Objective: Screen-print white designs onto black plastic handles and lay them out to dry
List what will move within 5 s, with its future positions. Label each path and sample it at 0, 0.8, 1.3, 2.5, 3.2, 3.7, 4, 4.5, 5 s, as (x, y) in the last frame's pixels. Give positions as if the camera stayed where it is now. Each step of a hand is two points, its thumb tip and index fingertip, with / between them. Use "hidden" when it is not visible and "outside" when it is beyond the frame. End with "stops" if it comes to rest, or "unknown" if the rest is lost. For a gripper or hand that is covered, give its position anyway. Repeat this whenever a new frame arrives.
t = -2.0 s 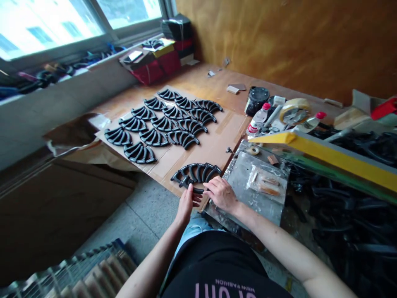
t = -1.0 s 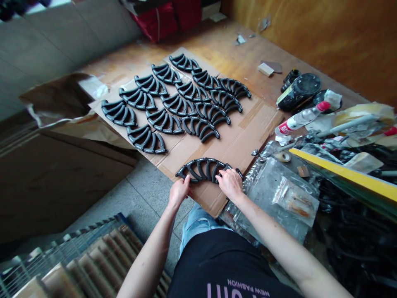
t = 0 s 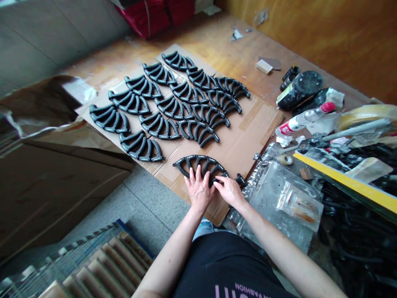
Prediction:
yellow-edged screen printing frame: (354, 187) (354, 187) (354, 187) (354, 187) (354, 187) (354, 187) (302, 174) (255, 196) (255, 197)
small wooden squeegee: hidden hidden hidden (374, 177) (374, 177) (374, 177) (374, 177) (359, 199) (362, 242)
fan-shaped bunch of black plastic handles: (200, 166) (202, 167) (201, 166) (189, 157) stops
black plastic handle: hidden hidden hidden (227, 173) (228, 185) hidden hidden hidden hidden
black plastic handle: hidden hidden hidden hidden (362, 248) (336, 231) (342, 237) stops
left hand: (213, 184)/(209, 172) (215, 182)/(210, 172) (212, 177)/(210, 174) (226, 179)/(221, 173) (229, 195)/(215, 182) (271, 196)/(257, 178) outside/(379, 193) (280, 214)/(265, 191) (274, 211)/(262, 192)
right hand: (216, 182)/(215, 177) (214, 185)/(215, 179) (215, 183)/(214, 179) (322, 234)/(317, 226) (329, 234)/(324, 229) (296, 215)/(298, 202) (325, 209)/(326, 201) (343, 198)/(353, 188) (323, 225)/(317, 226)

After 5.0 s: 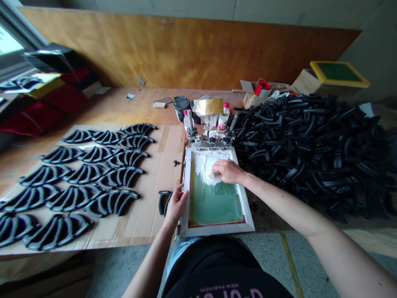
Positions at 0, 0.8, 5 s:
yellow-edged screen printing frame: (215, 190) (223, 161) (224, 179)
small wooden squeegee: (211, 171) (214, 138) (214, 138)
left hand: (188, 191)/(185, 185) (168, 151)/(178, 149) (174, 165)/(183, 167)
right hand: (217, 176)/(215, 179) (236, 155)/(236, 153) (245, 152)/(244, 146)

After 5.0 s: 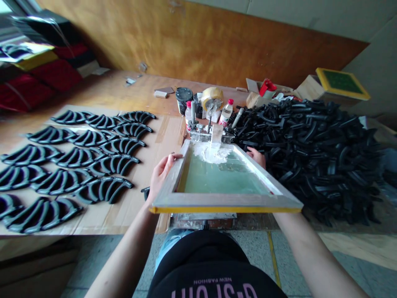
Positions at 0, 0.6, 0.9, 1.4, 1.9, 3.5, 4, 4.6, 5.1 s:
yellow-edged screen printing frame: (220, 176) (211, 186) (211, 186) (211, 187) (226, 143) (221, 145) (215, 189) (225, 158) (225, 153)
small wooden squeegee: (216, 135) (217, 152) (213, 170) (214, 161) (225, 135) stops
left hand: (174, 157)/(182, 159) (185, 180)/(182, 173) (185, 180)/(182, 174) (185, 180)/(181, 173) (172, 140)/(178, 139) (168, 139)/(180, 145) (180, 178)/(182, 178) (169, 144)/(180, 144) (173, 140)/(178, 141)
right hand: (245, 151)/(244, 145) (216, 155)/(216, 154) (216, 173)/(214, 175) (212, 167)/(209, 164) (234, 158)/(233, 154) (205, 179)/(203, 168) (248, 153)/(247, 156) (211, 172)/(208, 166) (211, 172)/(210, 164)

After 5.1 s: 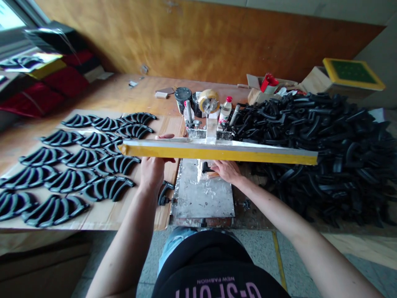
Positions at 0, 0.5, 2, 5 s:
yellow-edged screen printing frame: (217, 151) (214, 172) (212, 180) (209, 186)
small wooden squeegee: (212, 129) (212, 129) (212, 129) (212, 140)
left hand: (163, 139)/(170, 141) (165, 156)/(172, 157) (167, 160)/(177, 161) (181, 179)/(176, 171)
right hand: (209, 170)/(208, 162) (244, 151)/(243, 145) (230, 133)/(230, 124) (220, 145)/(221, 134)

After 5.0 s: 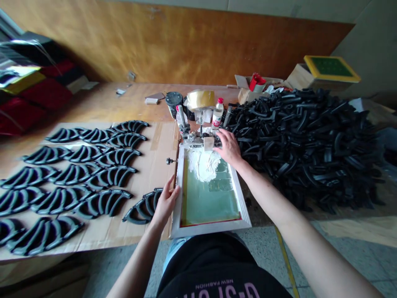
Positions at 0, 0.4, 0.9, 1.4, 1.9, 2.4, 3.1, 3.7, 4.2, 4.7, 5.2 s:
yellow-edged screen printing frame: (210, 190) (208, 187) (209, 187) (215, 166) (228, 136) stops
small wooden squeegee: (208, 143) (205, 168) (206, 172) (208, 130) stops
fan-shaped bunch of black plastic handles: (144, 207) (144, 207) (144, 207) (144, 207) (144, 207) (123, 218) (121, 220) (116, 218) (118, 217) (114, 218) (119, 216)
left hand: (180, 186)/(175, 177) (182, 187)/(178, 180) (182, 187)/(176, 180) (159, 155)/(171, 154) (196, 190)/(202, 191) (137, 217)/(152, 223) (129, 231)/(132, 234) (144, 216)/(140, 210) (145, 213)/(142, 207) (144, 215)/(140, 211) (146, 213)/(142, 211)
right hand: (216, 147)/(216, 136) (211, 167)/(210, 169) (207, 173)/(207, 172) (236, 142)/(235, 137) (217, 171)/(213, 171) (156, 212)/(155, 209) (146, 209)/(155, 206) (145, 208)/(155, 204) (143, 208)/(153, 204) (143, 211)/(151, 206) (142, 215)/(152, 208)

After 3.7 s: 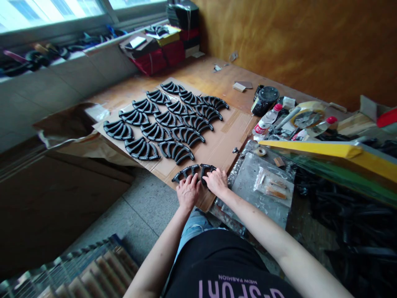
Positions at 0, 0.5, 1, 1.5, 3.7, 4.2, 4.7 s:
black plastic handle: hidden hidden hidden hidden hidden (339, 257) (317, 231)
right hand: (203, 177)/(208, 177) (200, 175)/(206, 177) (200, 177)/(205, 177) (200, 180)/(205, 179) (294, 212)/(289, 207) (334, 265)/(349, 261) (319, 232)/(320, 222)

